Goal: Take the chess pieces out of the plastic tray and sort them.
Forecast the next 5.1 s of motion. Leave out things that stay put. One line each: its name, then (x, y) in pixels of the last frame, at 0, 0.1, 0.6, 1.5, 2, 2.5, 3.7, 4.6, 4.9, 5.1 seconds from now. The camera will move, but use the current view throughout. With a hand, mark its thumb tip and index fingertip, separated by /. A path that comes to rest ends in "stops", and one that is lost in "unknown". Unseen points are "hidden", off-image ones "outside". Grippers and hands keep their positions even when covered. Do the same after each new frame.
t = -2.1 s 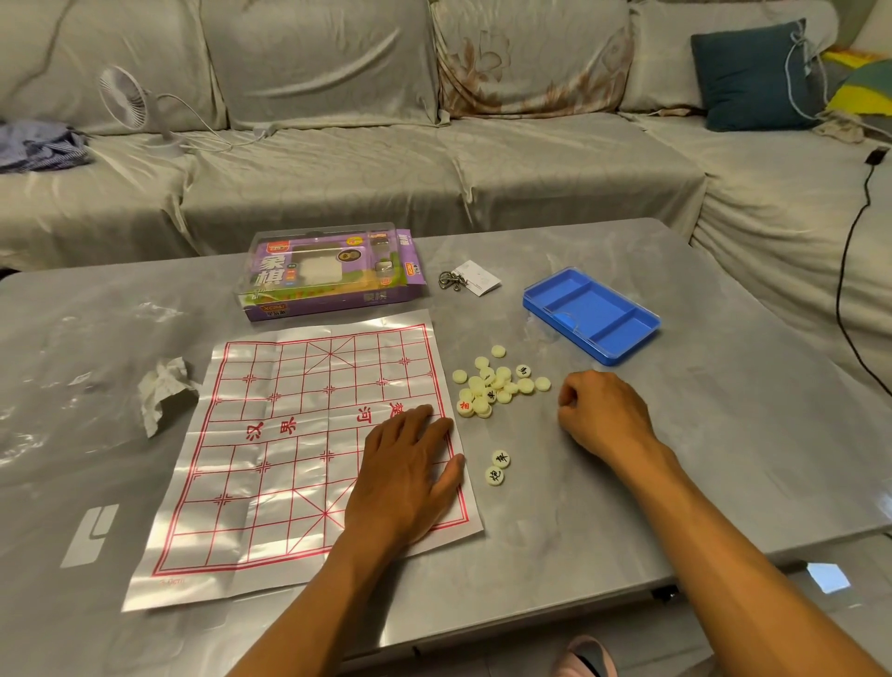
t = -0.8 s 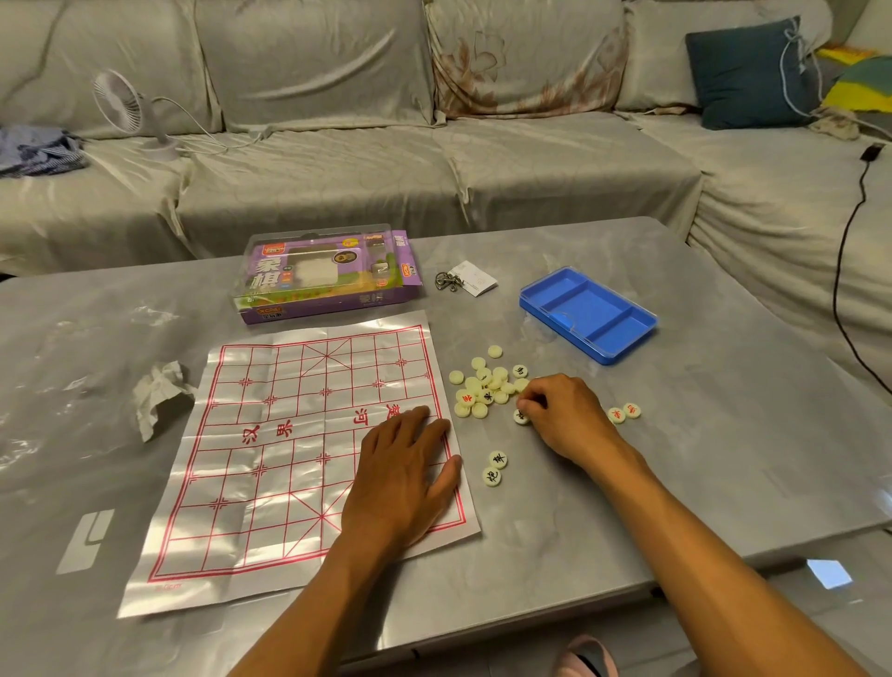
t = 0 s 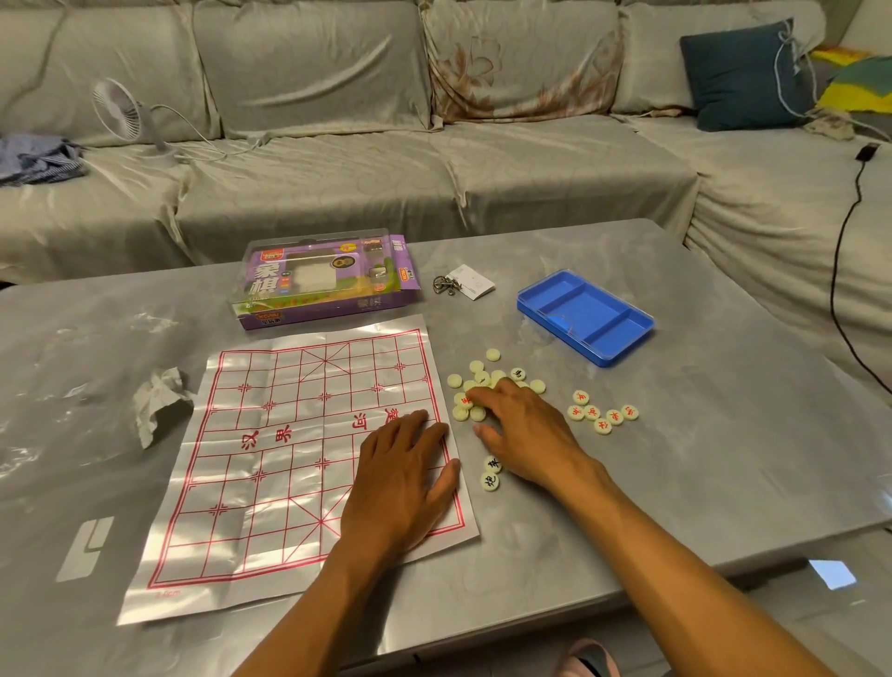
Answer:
round chess piece with black character: hidden (491, 404) (496, 410) (512, 475) stops
round chess piece with black character: hidden hidden hidden (485, 408) (491, 419) (489, 439) (496, 445) stops
round chess piece with red character: (463, 399) (463, 399) (463, 399) (463, 399) (463, 399) (463, 399) (566, 398) (575, 417) stops
round chess piece with black character: hidden hidden hidden hidden hidden hidden hidden (582, 392) (561, 413) (544, 455)
left hand: (463, 463)/(445, 416) (464, 462)/(445, 417) (462, 461)/(445, 415) (464, 460)/(447, 418) (462, 459)/(443, 416) (445, 455)/(443, 405) stops
right hand: (479, 414)/(471, 383) (488, 403)/(481, 382) (488, 407)/(488, 400) (470, 407)/(484, 403) (497, 403)/(499, 418) (485, 418)/(478, 414) (555, 405)/(553, 402) (565, 397)/(592, 401) (582, 388)/(584, 401) (580, 390)/(580, 400)

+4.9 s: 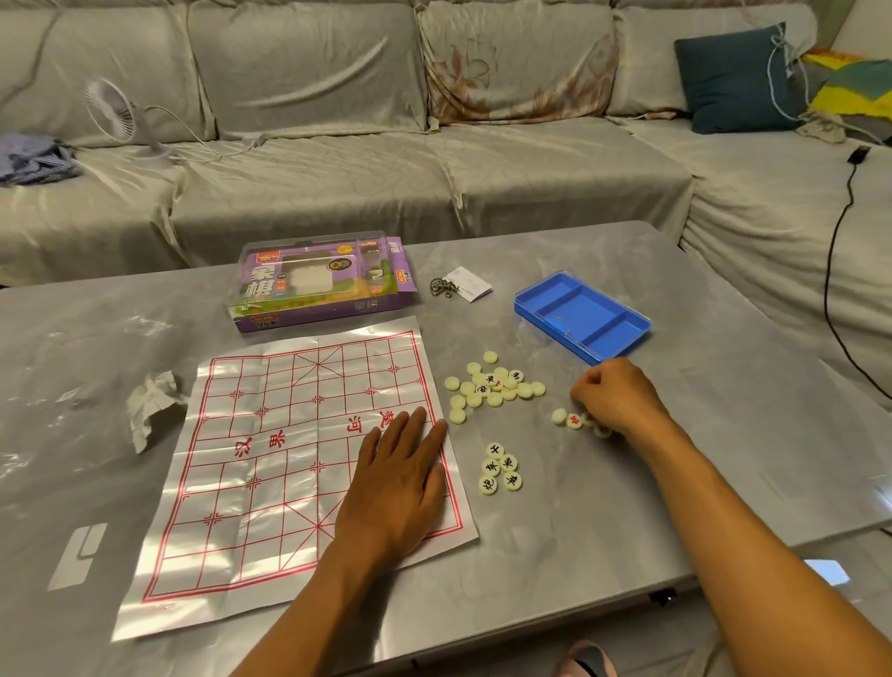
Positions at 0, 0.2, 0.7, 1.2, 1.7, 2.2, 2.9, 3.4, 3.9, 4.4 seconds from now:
round chess piece with black character: (559, 416) (542, 458) (525, 464) stops
round chess piece with black character: (538, 388) (538, 388) (538, 388) (534, 396) (533, 402) (507, 444) stops
round chess piece with black character: hidden hidden hidden (518, 402) (518, 402) (518, 401) (525, 403) (514, 461) stops
round chess piece with black character: hidden hidden hidden hidden hidden hidden (506, 394) (506, 394) (517, 397) (518, 419)
right hand: (580, 391)/(582, 403) (578, 393)/(577, 402) (525, 444)/(523, 438) (526, 396)/(532, 387) (526, 391)/(525, 406) (517, 393)/(524, 383) (526, 387)/(531, 401) (511, 396)/(505, 377) (514, 397)/(513, 392) (520, 410)/(515, 410)

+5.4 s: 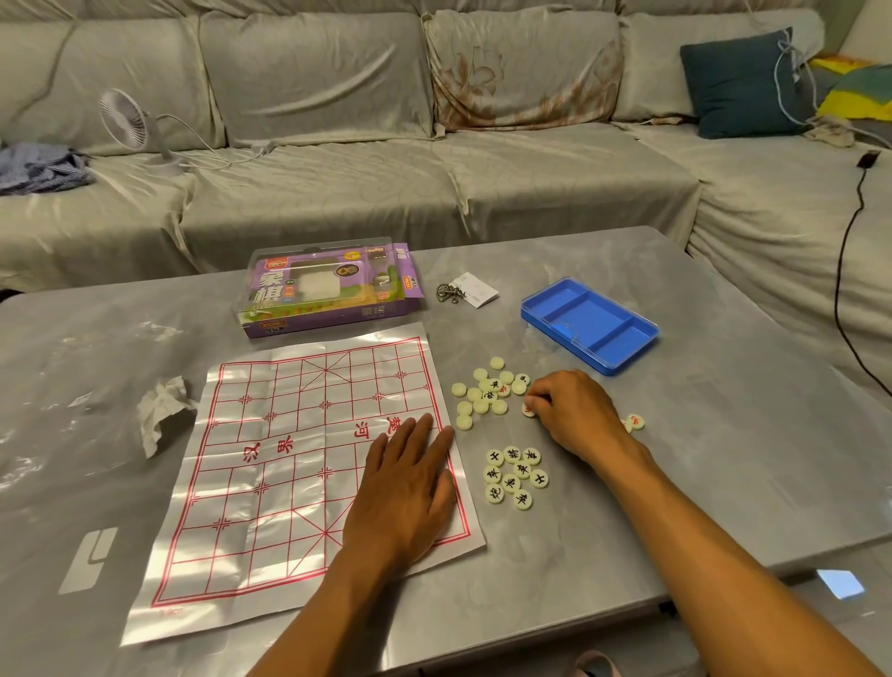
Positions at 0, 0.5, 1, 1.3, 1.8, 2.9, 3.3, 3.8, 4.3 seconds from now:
round chess piece with red character: (528, 409) (551, 406) hidden hidden hidden hidden hidden hidden hidden
round chess piece with black character: (499, 406) (499, 406) (497, 405) (512, 408) (515, 424) (523, 449) stops
round chess piece with red character: hidden hidden hidden hidden hidden (503, 439) (508, 422) (577, 416) hidden
round cream chess piece: (481, 406) (481, 406) (481, 406) (481, 406) (481, 406) (481, 406) (481, 406) (480, 405) (518, 412)
right hand: (527, 392)/(526, 403) (546, 411)/(546, 409) (491, 402)/(503, 404) (516, 395)/(524, 417) (508, 414)/(505, 413) (505, 399)/(499, 395) (505, 424)/(508, 412) (480, 416)/(467, 388) (518, 400)/(510, 403)

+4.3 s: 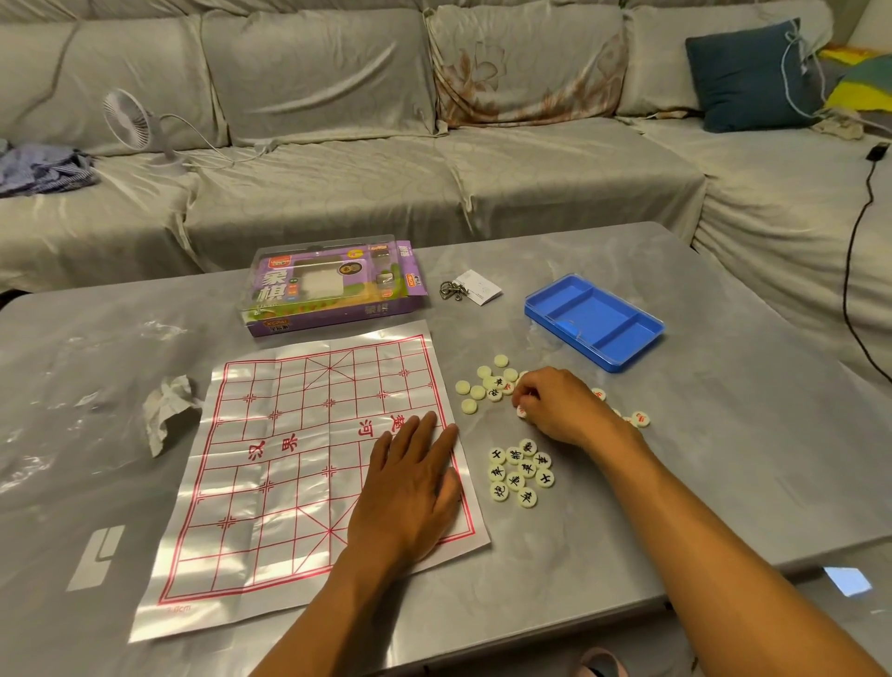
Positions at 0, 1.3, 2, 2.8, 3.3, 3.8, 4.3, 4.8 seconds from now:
round chess piece with red character: (468, 405) (468, 405) (468, 405) (468, 405) (497, 425) (507, 408) hidden hidden
round chess piece with red character: hidden hidden hidden hidden hidden hidden (523, 386) (526, 404)
right hand: (523, 398)/(515, 401) (496, 404)/(493, 390) (511, 404)/(494, 398) (479, 416)/(467, 396) (499, 389)/(506, 408) (506, 404)/(511, 400) (527, 393)/(514, 371) (523, 394)/(519, 388)

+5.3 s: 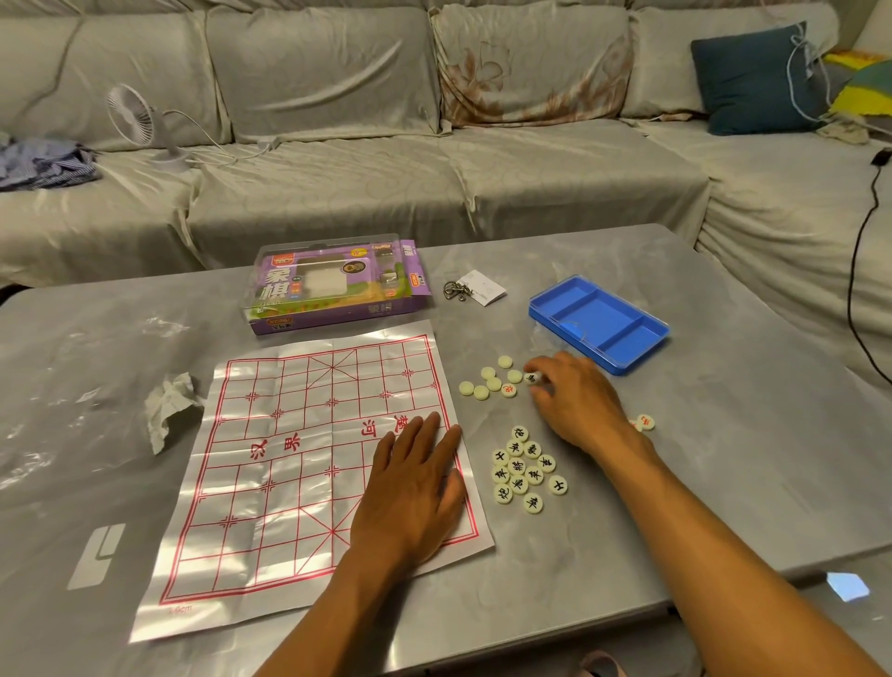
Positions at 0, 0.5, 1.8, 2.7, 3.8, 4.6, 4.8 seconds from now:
round cream chess piece: (493, 384) (493, 384) (493, 384) (493, 384) (501, 410) hidden hidden
right hand: (532, 380)/(528, 365) (505, 388)/(515, 390) (514, 389)/(511, 380) (504, 387)/(503, 376) (497, 394)/(497, 393) (480, 396)/(491, 385) (482, 396)/(486, 382)

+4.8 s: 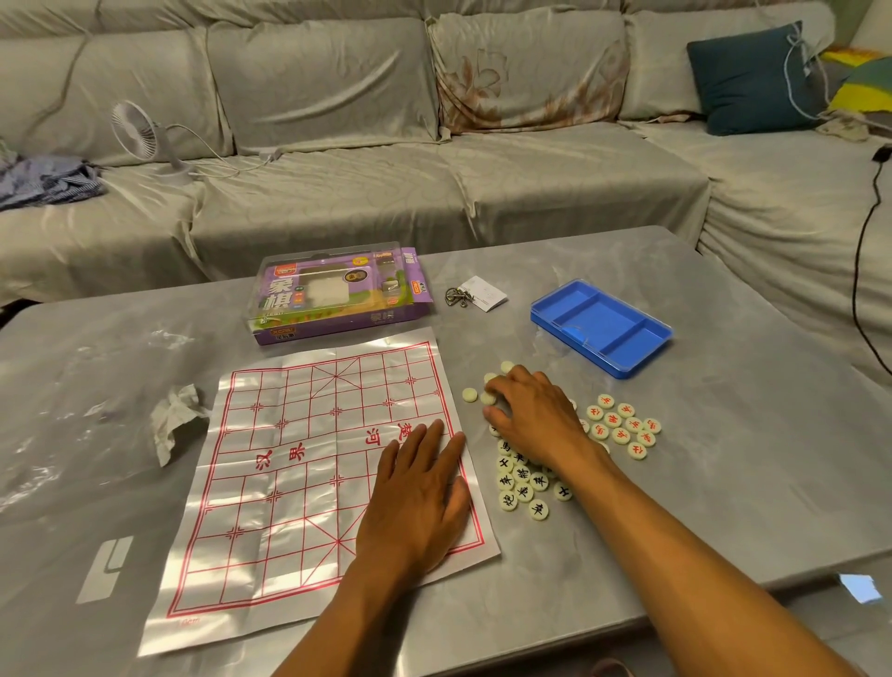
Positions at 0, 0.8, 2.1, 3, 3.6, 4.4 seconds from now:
round cream chess piece: (488, 396) (512, 402) hidden hidden hidden hidden
round chess piece with black character: (489, 377) (489, 377) (534, 392) hidden hidden hidden
round chess piece with red character: (468, 395) (468, 395) (468, 395) (484, 405) (522, 397) hidden
right hand: (485, 403)/(489, 388) (495, 399)/(495, 394) (542, 375)/(531, 371) (479, 397)/(475, 391) (523, 379)/(520, 387) (514, 382)/(500, 363)

